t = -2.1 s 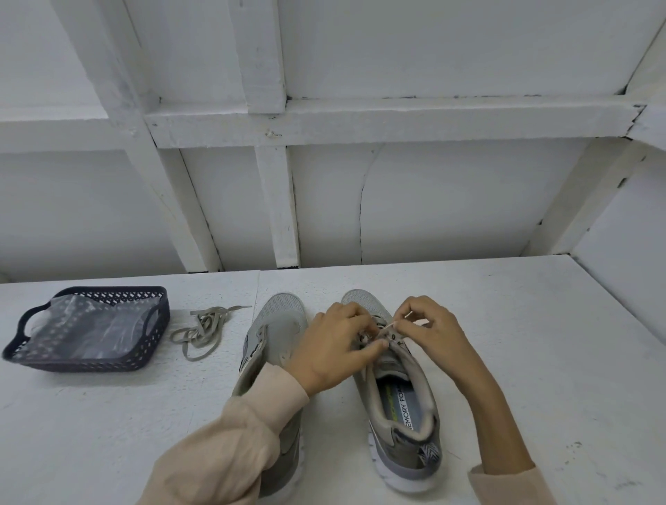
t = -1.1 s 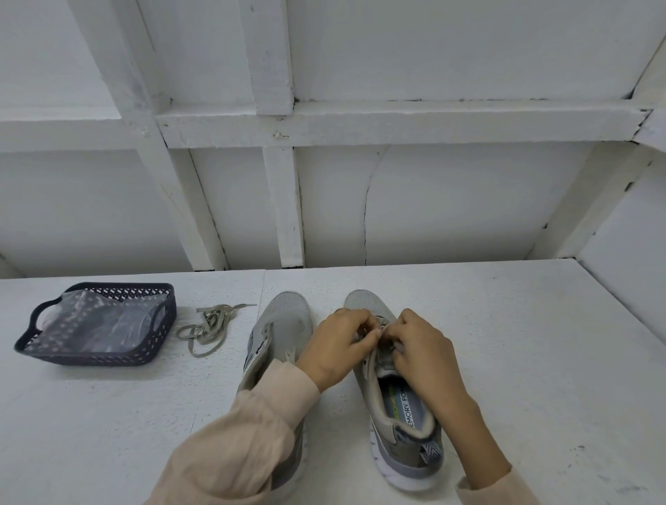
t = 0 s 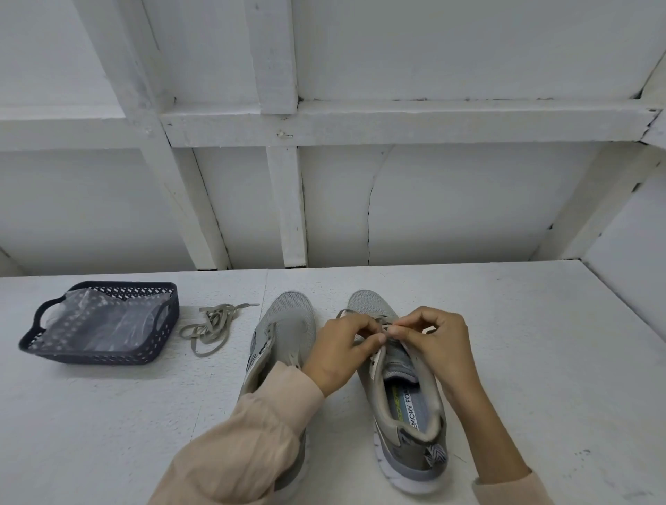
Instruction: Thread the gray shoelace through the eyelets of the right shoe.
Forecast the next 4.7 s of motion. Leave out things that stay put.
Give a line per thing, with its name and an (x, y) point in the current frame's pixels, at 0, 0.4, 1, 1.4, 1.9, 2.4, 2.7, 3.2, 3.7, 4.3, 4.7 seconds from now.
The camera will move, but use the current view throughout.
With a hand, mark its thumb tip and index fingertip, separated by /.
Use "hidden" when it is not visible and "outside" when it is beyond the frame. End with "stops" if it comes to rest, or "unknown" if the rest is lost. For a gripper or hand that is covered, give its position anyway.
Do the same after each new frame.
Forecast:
gray shoelace: (384, 327) (376, 327) (385, 331) (388, 288) (384, 321) (382, 324) (375, 309) (380, 293) (383, 281) (378, 299) (383, 305)
left hand: (386, 333)/(383, 337) (387, 330)/(385, 334) (418, 348)/(408, 337) (413, 349)/(416, 333) (412, 352)/(416, 331) (414, 348)/(413, 322) (414, 350)/(415, 331) (417, 348)/(417, 328) (416, 351)/(416, 328) (363, 264)/(382, 269) (363, 273)/(374, 264)
right hand: (385, 331)/(393, 328) (372, 328)/(374, 316) (385, 323)/(386, 320) (381, 228)/(388, 224) (381, 262)/(388, 233) (363, 315)/(368, 312) (374, 307)/(378, 311) (370, 267)/(373, 273) (375, 234)/(370, 233) (381, 222)/(378, 218) (406, 231)/(400, 215)

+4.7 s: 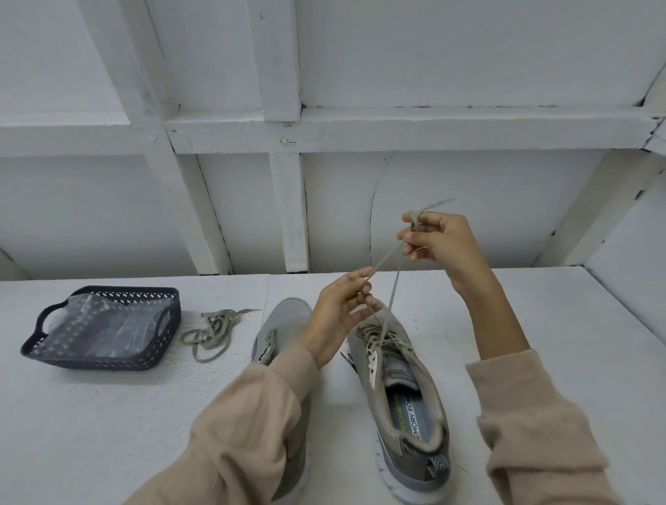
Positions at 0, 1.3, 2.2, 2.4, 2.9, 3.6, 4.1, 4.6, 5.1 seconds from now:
gray shoelace: (385, 312) (382, 337) (387, 343) (387, 343) (393, 342) (401, 346) (398, 345) (401, 345) (401, 350)
left hand: (365, 280)/(376, 271) (349, 299)/(364, 277) (364, 347)/(364, 348) (364, 349)/(364, 351) (377, 351)/(376, 351) (398, 362)/(395, 350) (410, 361)/(404, 357) (412, 362)/(404, 357) (405, 362)/(398, 359)
right hand: (408, 238)/(403, 222) (408, 273)/(404, 262) (425, 363)/(419, 358) (425, 362)/(419, 358) (420, 356)/(418, 354) (417, 350)/(416, 355) (411, 351)/(411, 357) (413, 352)/(408, 341) (408, 374)/(397, 357)

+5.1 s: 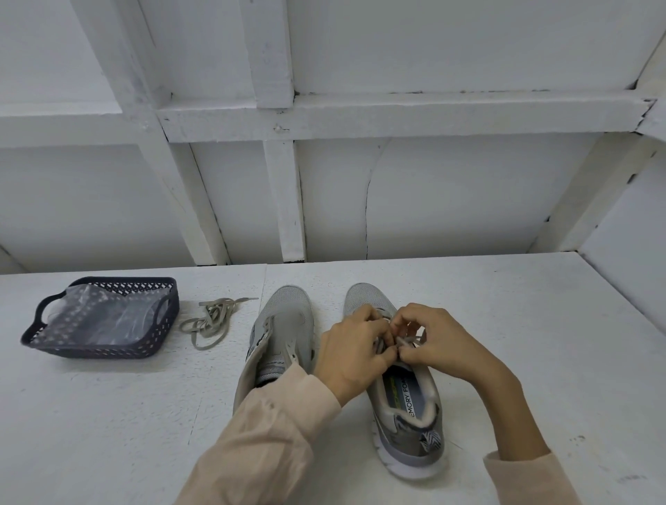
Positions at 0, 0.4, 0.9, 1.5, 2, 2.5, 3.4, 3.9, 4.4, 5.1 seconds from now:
gray shoelace: (395, 332) (383, 326) (377, 324) (379, 324) (382, 325) (391, 314) (394, 263) (400, 256) (394, 256) (393, 307)
left hand: (400, 344)/(393, 341) (385, 352)/(378, 335) (366, 336)/(380, 332) (370, 340)/(372, 326) (391, 342)/(386, 326) (390, 348)/(383, 330) (419, 330)/(415, 327) (419, 335)/(417, 331) (427, 335)/(420, 333) (426, 333)/(416, 297)
right hand: (402, 356)/(391, 339) (398, 348)/(393, 345) (384, 351)/(384, 344) (382, 348)/(376, 342) (389, 342)/(387, 341) (400, 279)/(403, 278) (399, 181)/(403, 179) (415, 163)/(416, 165) (396, 159)/(405, 149) (400, 257)/(405, 272)

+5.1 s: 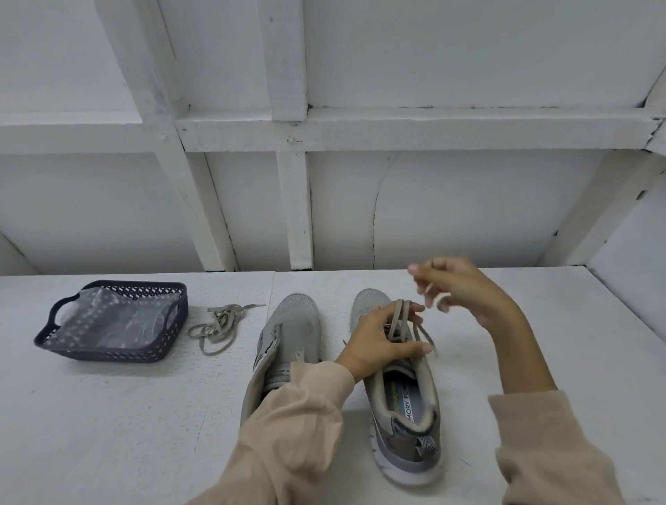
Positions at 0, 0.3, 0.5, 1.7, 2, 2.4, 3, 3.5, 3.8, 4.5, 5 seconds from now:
gray shoelace: (402, 319) (398, 314) (397, 315) (392, 320) (398, 318) (397, 312) (392, 313) (388, 312) (391, 338) stops
left hand: (434, 345)/(425, 308) (432, 347)/(419, 298) (425, 346)/(421, 314) (363, 238)/(380, 233) (404, 276)/(413, 267) (404, 262)/(404, 247) (392, 266)/(388, 242) (327, 226)/(333, 224) (354, 275)/(360, 276) (366, 353)/(368, 349) (368, 349)/(375, 347)
right hand: (409, 269)/(414, 283) (388, 328)/(390, 334) (390, 316)/(390, 323) (445, 229)/(438, 233) (410, 263)/(412, 260) (416, 260)/(407, 252) (411, 254)/(409, 253) (466, 243)/(461, 239) (491, 258)/(476, 255) (429, 352)/(425, 353) (425, 352)/(420, 353)

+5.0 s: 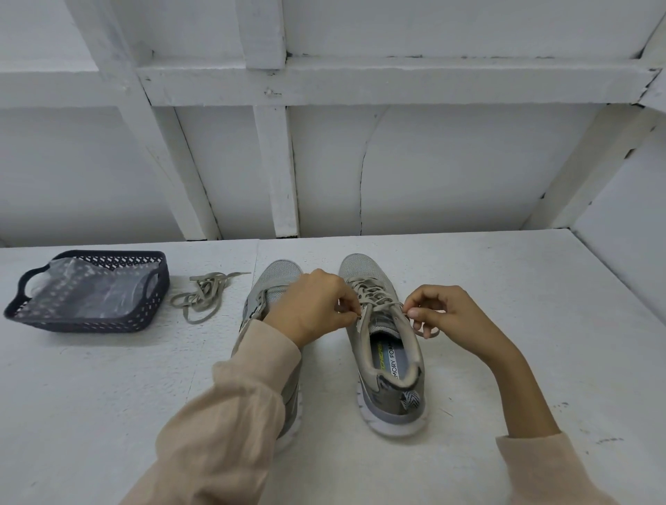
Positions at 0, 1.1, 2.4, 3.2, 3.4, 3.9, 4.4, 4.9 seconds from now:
gray shoelace: (376, 300) (376, 299) (375, 304) (370, 305) (372, 306) (378, 308) (386, 309) (377, 314)
left hand: (354, 311)/(361, 309) (356, 313)/(359, 305) (376, 323)/(383, 324) (389, 339)/(364, 300) (406, 338)/(367, 275) (414, 334)/(362, 268) (414, 333)/(370, 274) (352, 311)/(351, 277)
right hand: (411, 312)/(406, 314) (402, 318)/(403, 305) (392, 322)/(386, 324) (377, 322)/(371, 318) (379, 326)/(374, 323) (389, 302)/(395, 300) (410, 275)/(421, 264) (430, 338)/(416, 357)

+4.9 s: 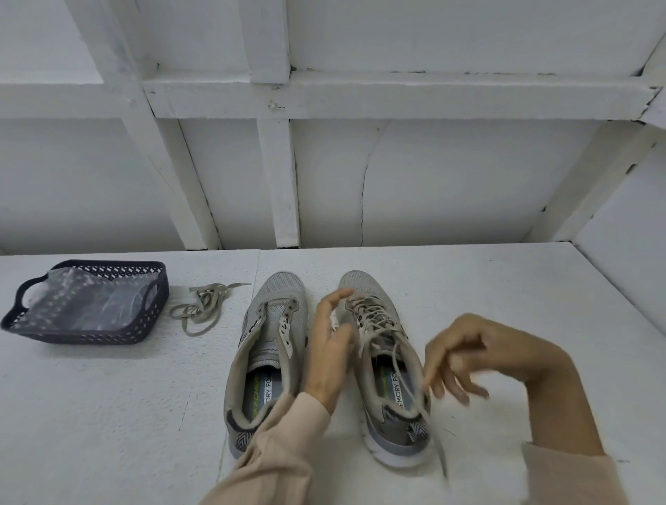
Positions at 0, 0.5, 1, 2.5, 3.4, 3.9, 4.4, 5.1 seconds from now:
left hand: (354, 326)/(353, 292) (359, 299)/(359, 297) (350, 301)/(350, 309) (348, 307)/(347, 314) (339, 303)/(342, 309) (363, 311)/(365, 314) (365, 312)/(359, 322) (366, 305)/(359, 312)
right hand: (434, 359)/(419, 377) (371, 301)/(377, 300) (387, 299)/(388, 310) (391, 305)/(393, 317) (392, 307)/(395, 316) (383, 316)/(382, 318) (385, 314)/(383, 320) (380, 307)/(382, 315)

